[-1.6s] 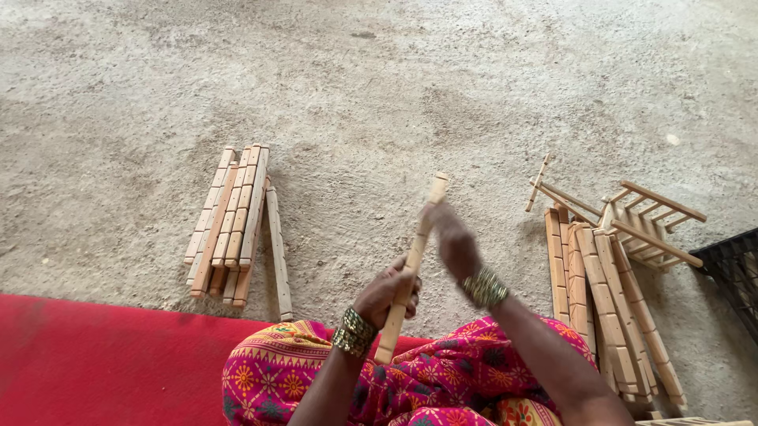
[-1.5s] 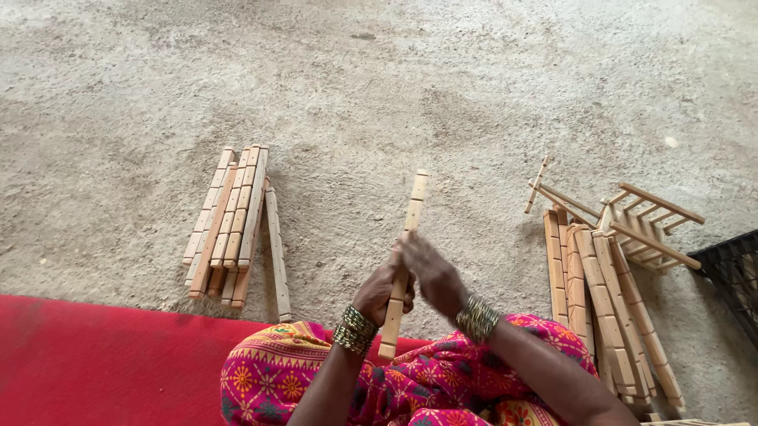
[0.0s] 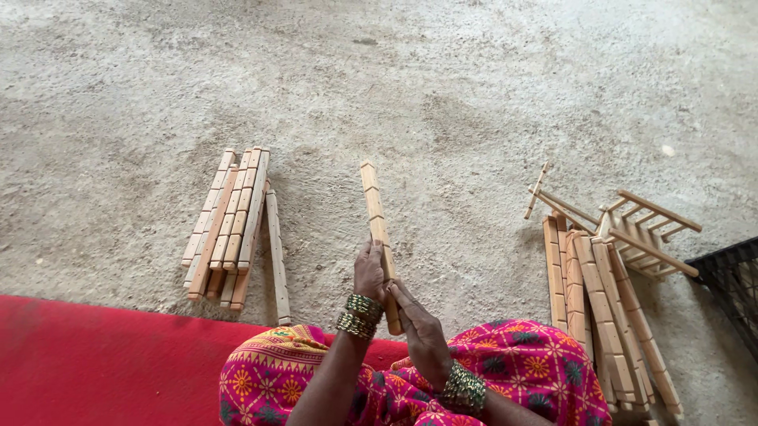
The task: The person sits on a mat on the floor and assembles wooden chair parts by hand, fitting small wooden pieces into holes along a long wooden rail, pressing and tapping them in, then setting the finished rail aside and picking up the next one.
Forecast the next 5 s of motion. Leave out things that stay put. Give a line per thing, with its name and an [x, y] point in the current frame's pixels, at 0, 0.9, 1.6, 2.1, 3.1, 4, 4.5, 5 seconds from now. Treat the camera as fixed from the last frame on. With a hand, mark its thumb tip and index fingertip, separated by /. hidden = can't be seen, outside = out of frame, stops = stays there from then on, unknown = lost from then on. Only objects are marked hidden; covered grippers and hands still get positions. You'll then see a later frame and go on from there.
notched wooden rail: [381, 247] [383, 250] [440, 298] [438, 300] [422, 295] [433, 275] [419, 278] [417, 278]
small reddish-brown sandpaper piece: hidden hidden [468, 203] [484, 197] [457, 193] hidden hidden hidden
left hand: [376, 239]/[384, 233] [379, 252]/[389, 255] [443, 301]/[435, 275] [438, 316]/[434, 284] [420, 298]/[429, 290] [421, 274]/[441, 286] [419, 286]/[421, 273] [409, 275]/[419, 265]
right hand: [401, 312]/[393, 285] [413, 312]/[403, 284] [465, 212]/[473, 196] [484, 199]/[486, 182] [467, 202]/[457, 191] [461, 201]/[454, 192] [427, 251]/[417, 247] [441, 236]/[424, 231]

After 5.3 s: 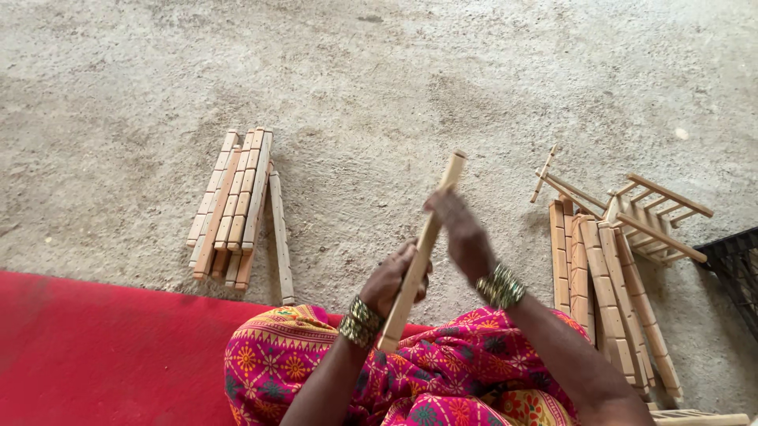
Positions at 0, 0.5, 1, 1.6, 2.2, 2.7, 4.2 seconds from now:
notched wooden rail: [422, 253] [420, 234] [421, 251] [406, 243] [400, 254] [403, 267] [397, 289]
left hand: [410, 250]/[426, 244] [410, 231]/[423, 236] [432, 252]/[430, 247] [413, 238]/[415, 235] [398, 242]/[406, 236] [405, 257]/[412, 255] [370, 287]/[409, 298]
right hand: [442, 210]/[432, 201] [425, 257]/[415, 248] [434, 242]/[418, 236] [414, 246]/[414, 226] [414, 278]/[403, 261] [414, 282]/[404, 266] [406, 335]/[388, 310]

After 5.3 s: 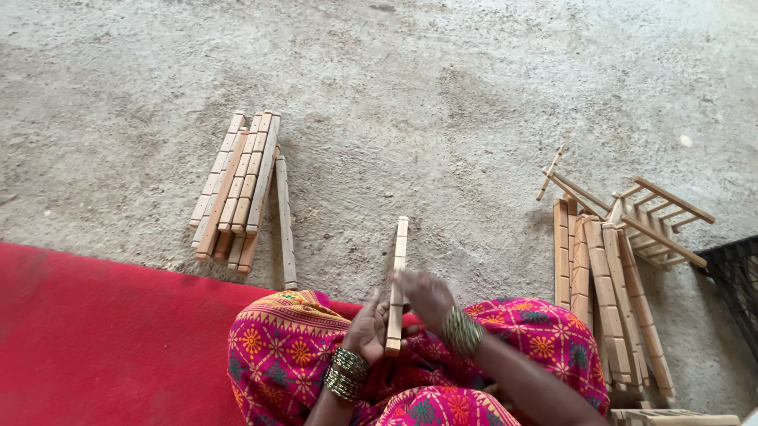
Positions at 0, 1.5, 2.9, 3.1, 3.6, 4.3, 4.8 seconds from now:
notched wooden rail: [398, 285] [424, 265] [403, 223] [391, 214] [385, 237] [387, 247] [385, 246]
left hand: [374, 290]/[403, 303] [396, 293]/[418, 309] [387, 264]/[389, 275] [384, 259]/[384, 266] [379, 260]/[380, 274] [388, 267]/[384, 279] [382, 263]/[380, 273]
right hand: [408, 285]/[395, 273] [448, 226]/[440, 217] [402, 267]/[392, 264] [391, 275]/[380, 280] [382, 287]/[375, 292] [393, 281]/[392, 279] [384, 294]/[378, 297]

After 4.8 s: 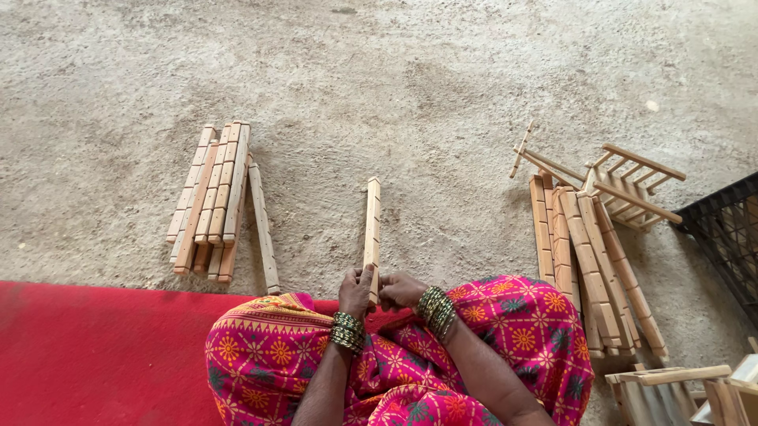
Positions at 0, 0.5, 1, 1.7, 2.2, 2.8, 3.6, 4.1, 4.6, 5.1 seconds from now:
notched wooden rail: [372, 244] [375, 245] [375, 248] [371, 248] [374, 250] [404, 241] [412, 242] [432, 245] [383, 236] [426, 248]
small reddish-brown sandpaper piece: [387, 261] [388, 261] [382, 249] hidden hidden hidden hidden [484, 192] [477, 197] [471, 202]
left hand: [370, 261]/[369, 272] [376, 264]/[377, 272] [383, 276]/[381, 286] [345, 258]/[372, 281] [356, 264]/[376, 282] [403, 289]/[382, 293] [398, 286]/[384, 286] [403, 289]/[404, 287] [373, 267]/[384, 281] [387, 280]/[407, 298]
right hand: [376, 292]/[370, 295] [383, 272]/[377, 273] [391, 254]/[386, 244] [376, 292]/[362, 287] [373, 279]/[369, 281] [398, 243]/[398, 246] [411, 224]/[404, 229] [478, 198]/[483, 187] [383, 275]/[374, 270] [467, 203]/[466, 198]

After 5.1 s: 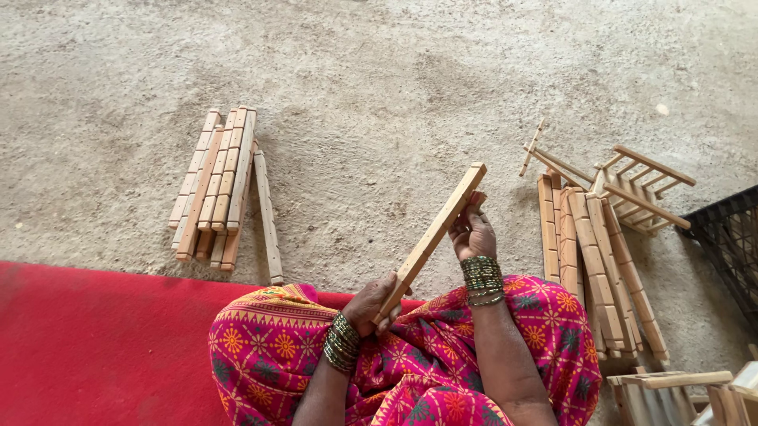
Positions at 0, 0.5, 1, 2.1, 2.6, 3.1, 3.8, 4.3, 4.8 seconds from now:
notched wooden rail: [430, 244] [428, 250] [433, 255] [412, 250] [381, 228] [411, 246] [436, 261] [436, 260] [419, 247]
small reddish-brown sandpaper piece: [476, 199] [473, 198] [479, 195] [427, 217] [391, 254] [436, 228] [500, 190] hidden hidden
left hand: [390, 274]/[408, 293] [392, 276]/[404, 300] [395, 279]/[404, 303] [392, 272]/[402, 284] [382, 262]/[387, 254] [400, 278]/[399, 266] [412, 295]/[419, 281] [410, 295]/[418, 282] [407, 284]/[408, 267]
right hand: [473, 200]/[471, 195] [473, 204]/[473, 200] [483, 204]/[488, 198] [433, 222]/[433, 219] [391, 256]/[388, 257] [424, 230]/[421, 226] [505, 179]/[501, 172] [495, 188]/[495, 177] [449, 206]/[431, 214]

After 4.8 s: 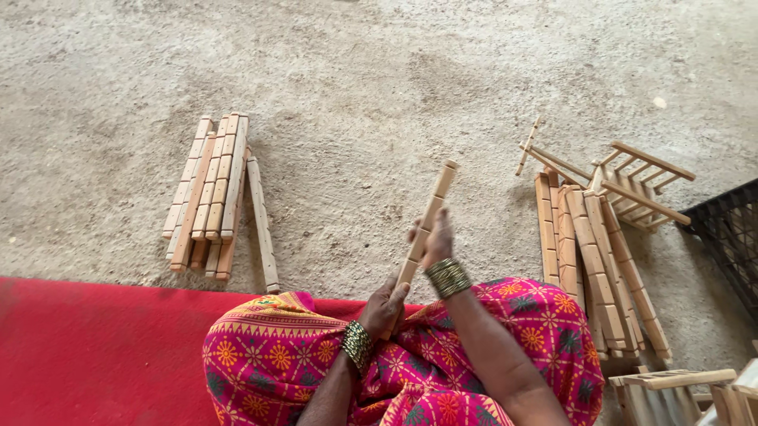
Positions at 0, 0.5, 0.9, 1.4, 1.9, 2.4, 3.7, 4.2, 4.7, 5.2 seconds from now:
notched wooden rail: [417, 248] [409, 233] [372, 230] [362, 245] [359, 243] [358, 244] [360, 243] [356, 243] [357, 243] [385, 241]
left hand: [406, 286]/[407, 269] [389, 269]/[402, 285] [370, 264]/[370, 260] [365, 263]/[376, 272] [355, 263]/[371, 273] [345, 262]/[371, 267] [355, 266]/[370, 267] [342, 259]/[370, 264] [361, 261]/[368, 268] [375, 263]/[386, 271]
right hand: [446, 207]/[429, 215] [418, 223]/[403, 225] [381, 250]/[368, 258] [376, 270]/[378, 268] [367, 274]/[359, 266] [367, 278]/[364, 267] [369, 274]/[364, 264] [373, 287]/[363, 266] [374, 282]/[370, 277] [389, 258]/[385, 255]

